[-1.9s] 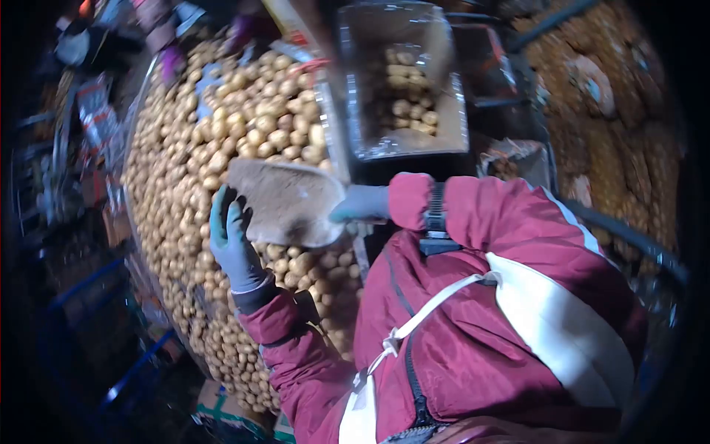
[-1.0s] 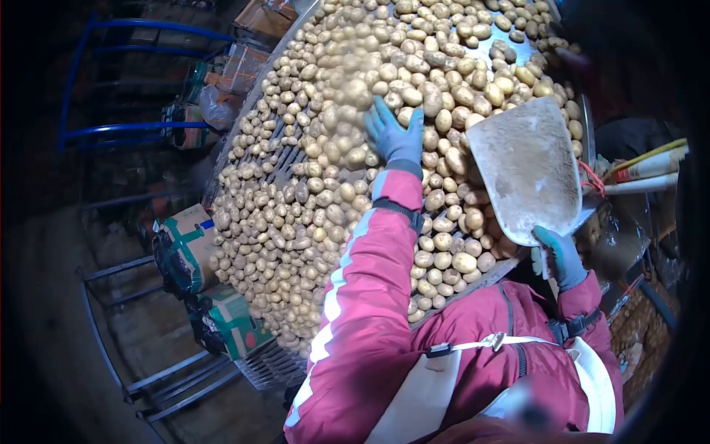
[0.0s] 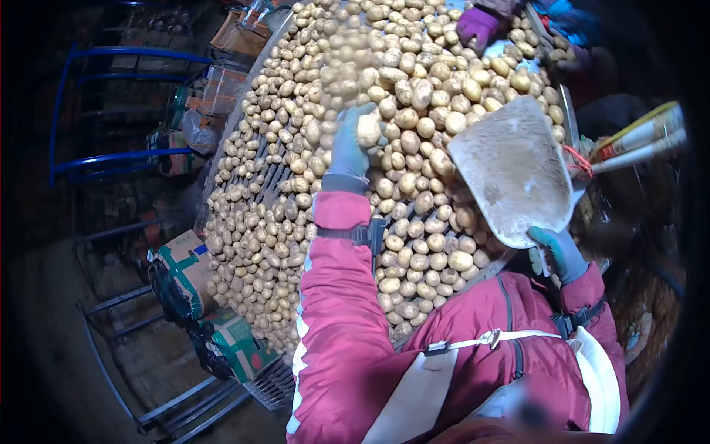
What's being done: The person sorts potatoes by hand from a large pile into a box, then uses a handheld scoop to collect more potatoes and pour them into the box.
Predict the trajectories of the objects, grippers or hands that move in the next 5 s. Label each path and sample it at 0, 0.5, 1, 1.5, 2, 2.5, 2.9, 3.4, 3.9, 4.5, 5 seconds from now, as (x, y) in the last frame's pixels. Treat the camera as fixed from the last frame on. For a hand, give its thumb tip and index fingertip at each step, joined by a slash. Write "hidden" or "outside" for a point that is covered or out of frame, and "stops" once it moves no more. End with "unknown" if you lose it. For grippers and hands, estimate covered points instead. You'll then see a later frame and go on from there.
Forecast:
metal hand scoop: (515, 172) (502, 258) (489, 232) (522, 216) (521, 181) (522, 161) (517, 161) (479, 180) (479, 192) (468, 204) (501, 195)
large yellow potato: (368, 130) (473, 224) (599, 283) hidden hidden hidden hidden hidden hidden hidden hidden
large oval potato: hidden hidden hidden hidden hidden hidden hidden hidden (336, 140) (583, 203) hidden
left hand: (353, 108)/(372, 106) (472, 194)/(490, 205) (592, 288)/(599, 247) (408, 172)/(399, 157) (457, 137)/(440, 115) (435, 110)/(416, 90) (344, 132)/(327, 130) (317, 127)/(305, 122) (317, 139)/(334, 123) (584, 217)/(580, 185) (352, 198)/(334, 186)
right hand: (533, 229)/(529, 237) (515, 294)/(511, 299) (507, 302)/(502, 308) (535, 270)/(530, 276) (546, 237)/(542, 234) (545, 219)/(538, 219) (541, 213)/(536, 210) (513, 227)/(509, 221) (514, 243)/(510, 233) (510, 266)/(502, 251) (525, 247)/(523, 252)

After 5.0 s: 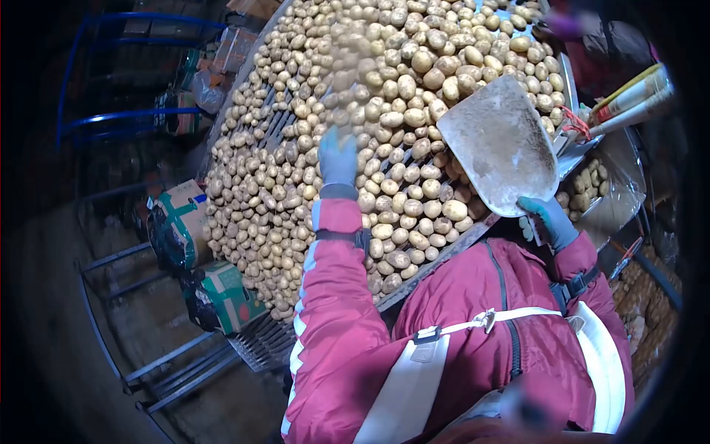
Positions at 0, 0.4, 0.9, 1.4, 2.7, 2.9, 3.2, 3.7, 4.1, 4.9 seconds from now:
metal hand scoop: (499, 145) (482, 128) (472, 115) (481, 140) (453, 148) (450, 145) (440, 142) (434, 145) (444, 145) (443, 139)
small round potato: hidden hidden hidden hidden (441, 170) (431, 154) (439, 162) (442, 170) (460, 175) (455, 170)
small round potato: hidden hidden hidden hidden hidden hidden hidden (372, 119) (450, 166) (452, 159)
small round potato: hidden hidden hidden hidden hidden hidden hidden hidden (316, 101) (465, 154)
left hand: (352, 138)/(336, 127) (328, 186)/(307, 176) (368, 164)/(360, 151) (370, 135)/(361, 124) (334, 128)/(329, 127) (331, 123)/(323, 117) (335, 121)/(329, 107) (341, 115)/(337, 102) (325, 105)/(312, 96) (337, 83)/(334, 74)
right hand: (523, 199)/(520, 207) (514, 179)/(511, 184) (506, 166)/(501, 170) (508, 197)/(506, 195) (482, 196)/(478, 192) (481, 196)/(480, 193) (472, 179)/(471, 173) (466, 187)/(465, 182) (474, 195)/(470, 180) (473, 180)/(472, 179)

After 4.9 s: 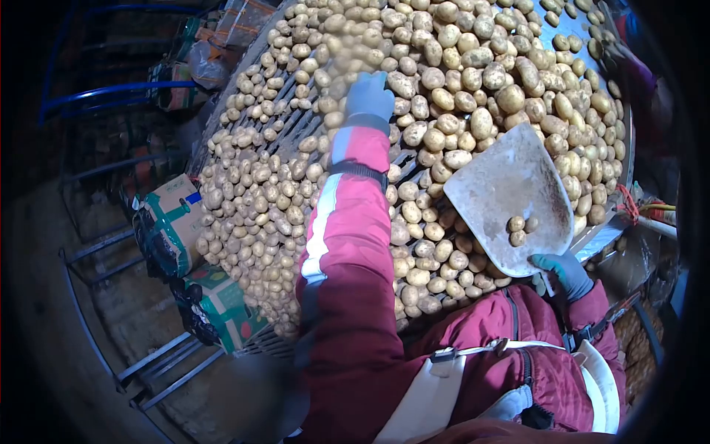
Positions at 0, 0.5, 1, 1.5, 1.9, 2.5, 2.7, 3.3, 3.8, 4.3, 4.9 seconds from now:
metal hand scoop: (510, 199) (511, 200) (511, 207) (520, 218) (510, 208) (507, 205) (508, 205) (508, 204) (502, 203) stops
small round potato: (517, 238) (517, 238) (516, 244) (523, 256) (516, 247) stops
small round potato: (516, 224) (515, 225) (512, 230) (518, 243) (511, 234) (509, 231) stops
small round potato: (531, 223) (532, 225) (526, 227) (532, 240) (527, 231) (525, 227) stops
small round potato: hidden hidden (510, 212) (524, 227) (520, 220) (518, 216) stops
pair of small potatoes: hidden hidden hidden hidden hidden hidden hidden hidden (465, 179) (501, 219) (502, 217)
left hand: (385, 90)/(381, 76) (388, 87)/(379, 75) (361, 164)/(337, 148) (410, 147)/(395, 133) (386, 137)/(362, 116) (335, 123)/(333, 114) (335, 127)/(331, 122) (355, 138)/(348, 134) (370, 146)/(374, 131) (363, 166)/(361, 159) (363, 127)/(360, 113)
right hand: (535, 257)/(531, 251) (537, 258)/(533, 244) (533, 263)/(529, 252) (536, 275)/(534, 276) (533, 264)/(530, 266) (531, 266)/(527, 259) (531, 264)/(526, 252) (531, 265)/(527, 248) (528, 263)/(525, 237) (527, 260)/(524, 243) (528, 254)/(526, 241)

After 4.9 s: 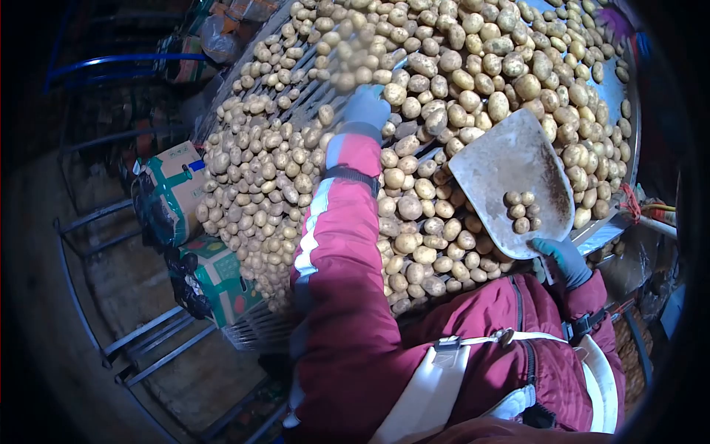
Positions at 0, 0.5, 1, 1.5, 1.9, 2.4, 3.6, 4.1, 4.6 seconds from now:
metal hand scoop: (514, 183) (517, 184) (535, 170) (538, 189) (540, 199) (532, 203) (534, 203) (531, 214) (531, 216)
small round potato: (521, 225) (522, 226) (537, 218) (541, 235) (543, 243) hidden hidden hidden hidden
small round potato: (516, 211) (518, 210) (535, 200) (538, 218) (540, 228) hidden hidden hidden hidden
small round potato: (532, 210) (535, 211) (552, 203) (555, 219) (556, 228) hidden hidden hidden hidden
small round potato: (527, 199) (530, 198) (549, 188) (551, 207) (552, 216) hidden hidden hidden hidden
pair of small potatoes: (513, 199) (515, 197) (534, 184) (535, 204) (537, 214) hidden hidden hidden hidden
small round potato: hidden hidden hidden hidden hidden (550, 191) (528, 204) (523, 218) hidden
small oval potato: hidden hidden hidden hidden hidden hidden (453, 182) (472, 209) (554, 238)
left hand: (382, 100)/(379, 87) (340, 168)/(331, 154) (469, 208)/(459, 175) (385, 178)/(382, 167) (385, 157)/(386, 145) (409, 155)/(400, 137) (449, 195)/(446, 181) (461, 208)/(463, 196) (446, 171)/(440, 156)
right hand: (537, 237)/(534, 226) (536, 242)/(531, 242) (552, 241)/(542, 240) (554, 255)/(549, 238) (555, 263)/(551, 253) (549, 253)/(546, 245) (544, 258)/(540, 248) (545, 270)/(541, 263) (542, 268)/(538, 253)

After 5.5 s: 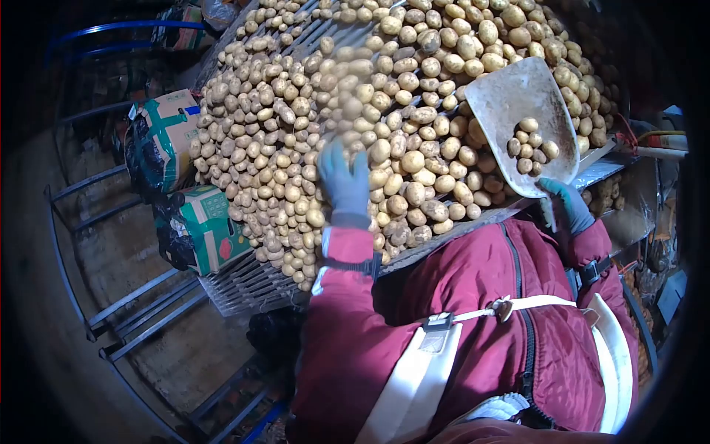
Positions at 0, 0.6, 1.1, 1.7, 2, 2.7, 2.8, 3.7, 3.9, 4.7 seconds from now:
metal hand scoop: (524, 125) (531, 119) (528, 120) (519, 117) (519, 120) (514, 133) (509, 139) (501, 147) (499, 137) (506, 137)
small oval potato: (549, 150) (558, 146) (559, 146) (552, 141) (552, 145) (549, 154) (544, 157) (537, 162) (534, 152) (541, 157)
left hand: (371, 152)/(350, 136) (475, 129)/(458, 100) (405, 190)/(373, 179) (412, 172)/(402, 157) (406, 166)/(398, 142) (395, 160)/(390, 146) (382, 159)/(379, 149) (391, 157)/(388, 143) (380, 190)/(374, 173) (414, 210)/(408, 204)
right hand: (542, 175)/(537, 182) (547, 178)/(538, 183) (548, 183)/(539, 173) (546, 180)/(538, 175) (548, 177)/(540, 178) (548, 183)/(539, 184) (542, 192)/(535, 196) (536, 197)/(533, 195) (538, 183)/(529, 177) (537, 190)/(537, 196)

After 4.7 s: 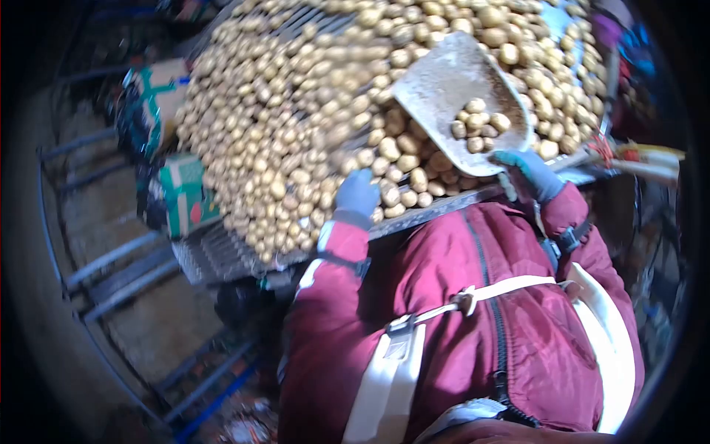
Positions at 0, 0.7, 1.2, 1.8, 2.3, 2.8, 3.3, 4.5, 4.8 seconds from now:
metal hand scoop: (461, 103) (503, 151) (525, 148) (499, 144) (461, 106) (435, 88) (426, 85) (417, 137) (430, 141)
small oval potato: (499, 122) (516, 179) (517, 178) (518, 177) (492, 132) (471, 104) (464, 96) (452, 158) (464, 164)
small brownish potato: hidden (449, 135) (578, 238) hidden hidden hidden hidden hidden hidden
left hand: (374, 185)/(369, 178) (443, 142)/(448, 124) (573, 240)/(585, 232) (382, 135)/(385, 124) (399, 196)/(389, 167) (364, 163)/(341, 150) (368, 159)/(338, 142) (338, 157)/(332, 147) (347, 142)/(341, 128)
right hand: (498, 156)/(500, 164) (501, 207)/(495, 216) (516, 241)/(510, 241) (501, 201)/(492, 209) (482, 160)/(478, 172) (468, 131)/(469, 150) (466, 127)/(461, 135) (446, 180)/(444, 178) (459, 176)/(457, 175)

